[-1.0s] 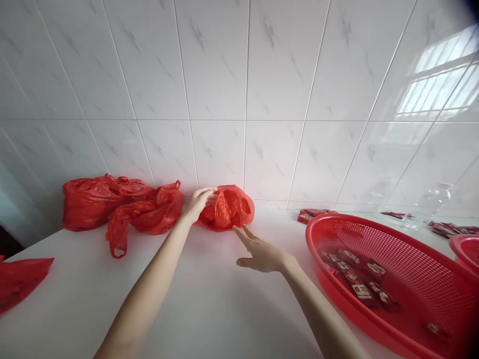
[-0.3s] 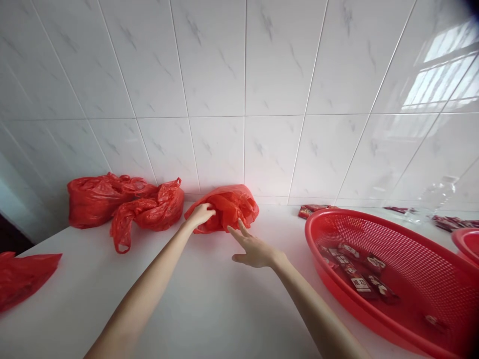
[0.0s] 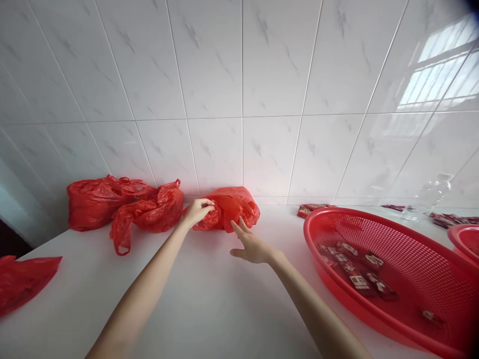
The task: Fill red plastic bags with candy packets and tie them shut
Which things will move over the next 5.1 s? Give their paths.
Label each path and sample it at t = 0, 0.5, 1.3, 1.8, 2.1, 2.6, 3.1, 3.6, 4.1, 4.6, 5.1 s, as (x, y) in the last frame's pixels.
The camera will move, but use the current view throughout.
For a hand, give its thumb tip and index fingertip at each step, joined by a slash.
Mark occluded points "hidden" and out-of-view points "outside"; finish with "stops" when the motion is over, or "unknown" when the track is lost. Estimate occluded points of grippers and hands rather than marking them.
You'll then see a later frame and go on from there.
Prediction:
red plastic bag: (219, 212) (208, 197) (230, 219) (246, 233) (268, 250) (257, 237) (257, 255) (248, 249) (248, 255) (255, 249) (250, 257)
left hand: (214, 209)/(214, 207) (188, 186)/(194, 191) (216, 195)/(219, 197) (231, 203)/(233, 200) (277, 247)/(281, 240) (234, 245)/(237, 236) (236, 238)/(226, 241) (221, 246)/(239, 239) (234, 234)/(247, 229) (244, 259)/(237, 266) (227, 275)/(230, 271)
right hand: (231, 255)/(233, 221) (224, 241)/(233, 211) (261, 200)/(261, 206) (284, 204)/(283, 208) (283, 212)/(280, 214) (291, 229)/(290, 228) (277, 229)/(284, 224) (267, 257)/(261, 262) (266, 281)/(260, 260) (277, 272)/(274, 263) (269, 277)/(267, 259)

